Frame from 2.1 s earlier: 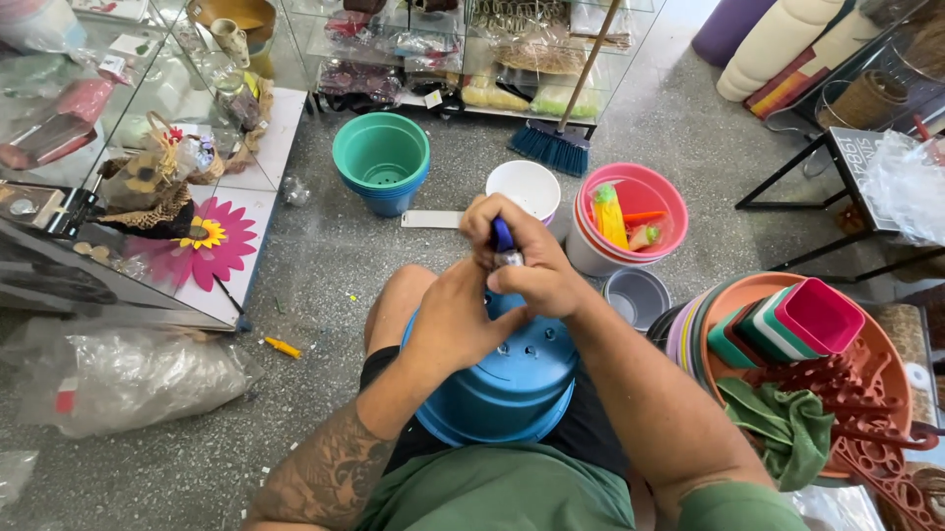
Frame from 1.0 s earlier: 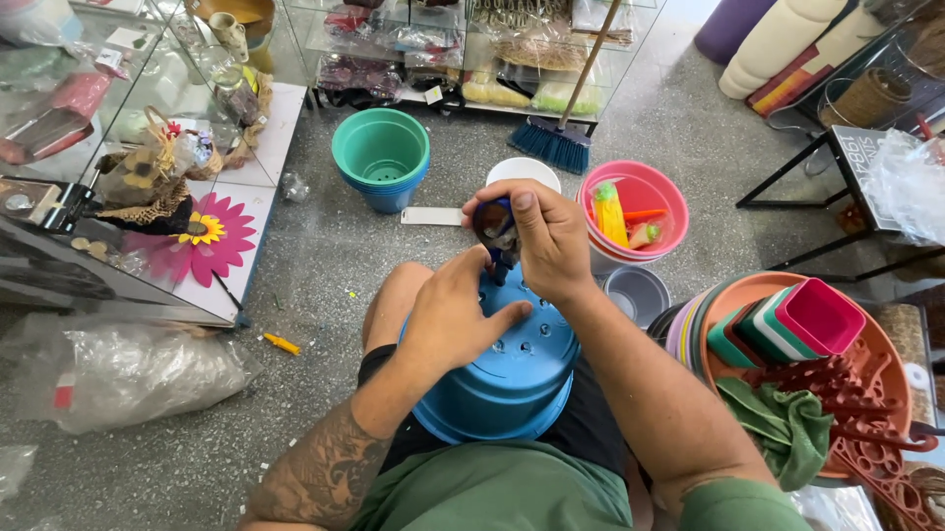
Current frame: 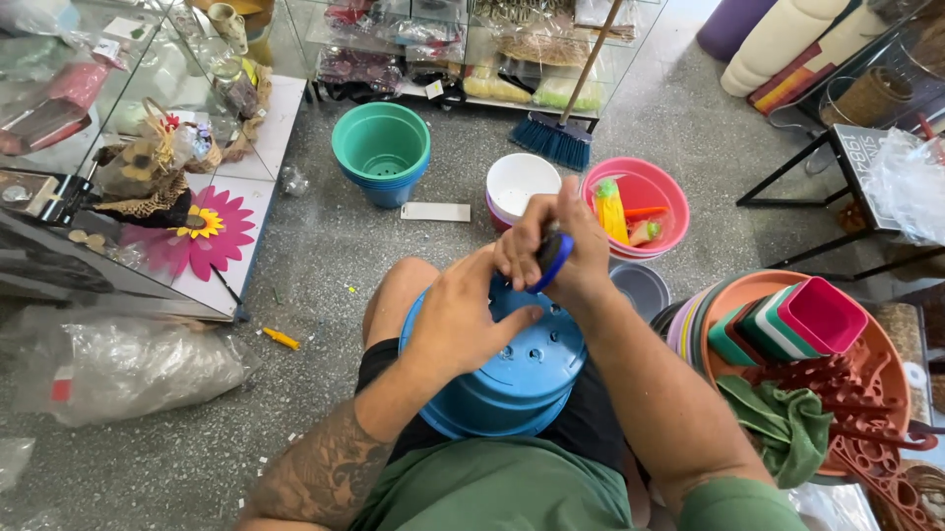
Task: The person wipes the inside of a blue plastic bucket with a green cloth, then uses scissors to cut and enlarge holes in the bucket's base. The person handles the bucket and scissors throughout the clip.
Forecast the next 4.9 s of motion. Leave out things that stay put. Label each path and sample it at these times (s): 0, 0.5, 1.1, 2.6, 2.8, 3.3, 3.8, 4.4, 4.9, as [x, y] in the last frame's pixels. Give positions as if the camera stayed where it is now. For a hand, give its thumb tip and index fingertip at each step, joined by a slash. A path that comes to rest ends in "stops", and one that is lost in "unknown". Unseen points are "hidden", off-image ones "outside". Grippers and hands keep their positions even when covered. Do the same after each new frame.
blue-handled scissors: [546, 263] [661, 254] [630, 260] [536, 254] [553, 248] [548, 245] [563, 251] [572, 243] [551, 249]
left hand: [545, 315]/[505, 282] [539, 313]/[505, 282] [540, 318]/[514, 288] [548, 318]/[527, 267] [539, 317]/[524, 265] [536, 314]/[516, 263] [540, 319]/[523, 267] [540, 318]/[523, 271] [540, 309]/[516, 265]
right hand: [578, 182]/[529, 248] [797, 194]/[688, 234] [728, 182]/[646, 240] [521, 285]/[528, 229] [527, 263]/[540, 225] [540, 268]/[501, 216] [545, 216]/[535, 206] [536, 283]/[551, 264] [494, 235]/[510, 226]

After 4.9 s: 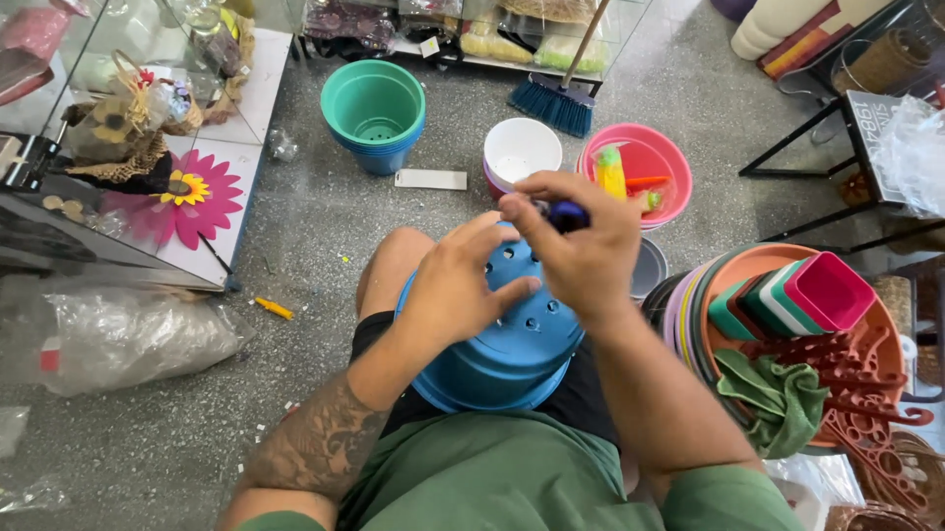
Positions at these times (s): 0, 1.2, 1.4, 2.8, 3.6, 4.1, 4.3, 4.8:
blue-handled scissors: [558, 220] [507, 258] [512, 265] [571, 221] [553, 200] [571, 212] [569, 216] [577, 231]
left hand: [542, 283]/[519, 236] [543, 297]/[516, 280] [534, 289]/[517, 271] [540, 292]/[528, 249] stops
right hand: [497, 204]/[515, 194] [478, 315]/[487, 299] [472, 314]/[488, 301] [507, 255]/[528, 246] [529, 195]/[555, 187] [539, 209]/[550, 182] [560, 207]/[573, 168] [644, 191]/[569, 221]

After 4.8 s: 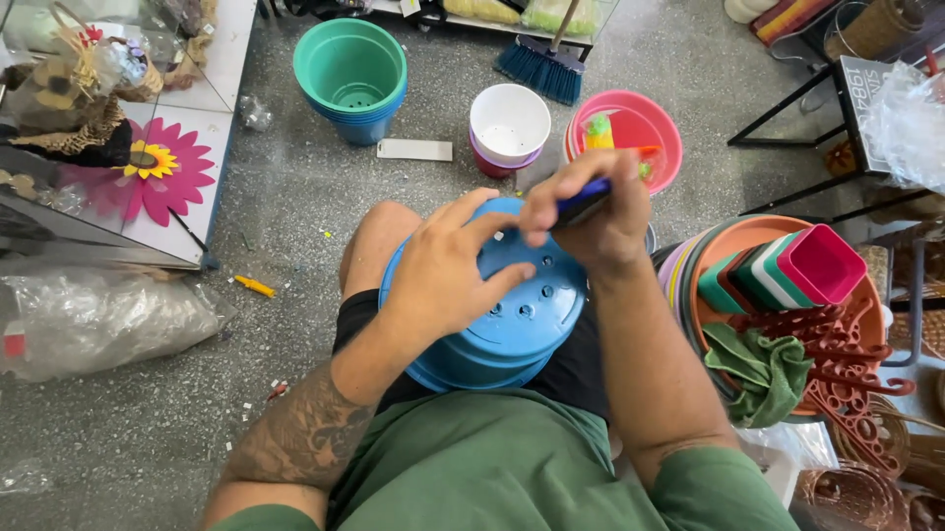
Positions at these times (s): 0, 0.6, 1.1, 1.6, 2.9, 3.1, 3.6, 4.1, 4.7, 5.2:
blue-handled scissors: [573, 204] [576, 200] [578, 206] [605, 198] [662, 221] [654, 223] [670, 216] [667, 221] [663, 217] [658, 223]
left hand: [535, 270]/[518, 226] [536, 268]/[525, 224] [530, 262]/[522, 223] [539, 275]/[532, 234] [538, 283]/[530, 255] [535, 284]/[526, 257] [539, 285]/[540, 254] [539, 249]/[537, 242] [534, 226]/[528, 230] [518, 228]/[521, 241]
right hand: [646, 159]/[565, 193] [592, 152]/[596, 157] [595, 200]/[578, 165] [659, 190]/[578, 199] [789, 185]/[731, 165] [773, 196]/[730, 172] [793, 216]/[759, 190] [787, 207]/[748, 183] [780, 201]/[742, 182] [777, 207]/[739, 190]

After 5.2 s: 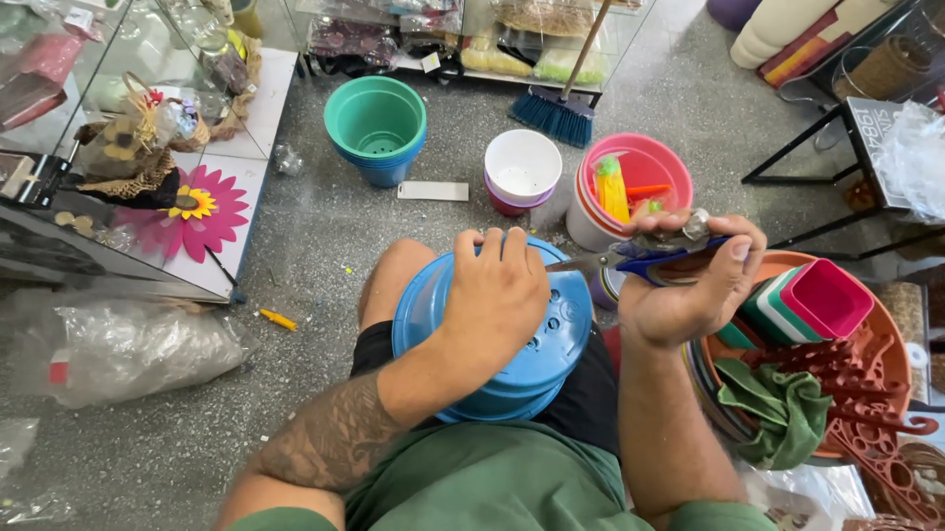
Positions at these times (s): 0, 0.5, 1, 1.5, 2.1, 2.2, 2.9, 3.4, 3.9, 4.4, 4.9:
blue-handled scissors: [647, 260] [623, 280] [624, 298] [619, 306] [638, 324] [637, 327] [641, 327] [629, 330] [615, 338] [637, 317] [627, 322]
left hand: [518, 264]/[521, 276] [521, 267]/[527, 268] [540, 288]/[543, 288] [543, 290]/[540, 292] [529, 286]/[532, 281] [523, 285]/[531, 280] [516, 285]/[532, 281] [516, 287]/[532, 280] [517, 280]/[536, 267] [532, 291]/[537, 285] [547, 300]/[534, 282]
right hand: [755, 244]/[719, 229] [640, 289]/[680, 256] [653, 320]/[658, 293] [675, 314]/[647, 290] [682, 367]/[663, 310] [677, 375]/[661, 313] [682, 376]/[663, 314] [661, 371]/[641, 318] [625, 372]/[616, 326] [642, 357]/[639, 309] [636, 359]/[631, 311]

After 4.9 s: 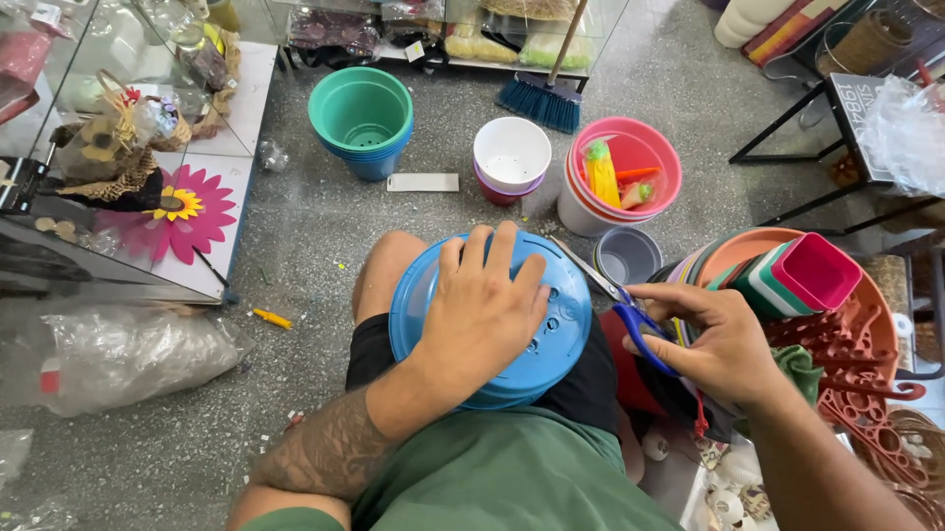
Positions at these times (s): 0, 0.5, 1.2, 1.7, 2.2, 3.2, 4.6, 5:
blue-handled scissors: [622, 304] [616, 315] [618, 321] [619, 322] [620, 320] [585, 228] [556, 226] [554, 230]
left hand: [542, 285]/[528, 268] [532, 277]/[525, 262] [540, 278]/[527, 281] [541, 285]/[526, 275] [543, 286]/[529, 269] [553, 285]/[532, 261] [542, 277]/[522, 256] [541, 277]/[522, 248]
right hand: [631, 340]/[625, 292] [638, 350]/[618, 304] [635, 356]/[625, 318] [637, 359]/[629, 321] [634, 359]/[630, 324] [562, 243]/[591, 217] [513, 209]/[536, 220] [515, 215]/[535, 223]

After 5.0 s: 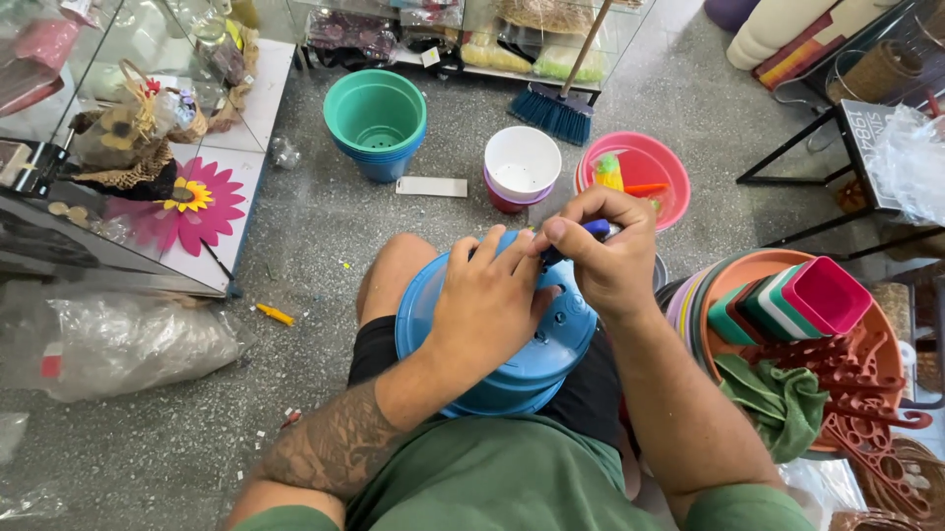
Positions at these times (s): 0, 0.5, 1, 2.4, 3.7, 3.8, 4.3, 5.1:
blue-handled scissors: [576, 239] [575, 241] [570, 238] [579, 224] [566, 238] [564, 239] [581, 227] [578, 220]
right hand: [538, 222]/[557, 231] [533, 227]/[552, 234] [533, 224]/[551, 230] [545, 198]/[582, 188] [572, 226]/[541, 188] [577, 234]/[526, 201] [599, 177]/[584, 175] [530, 194]/[564, 197]

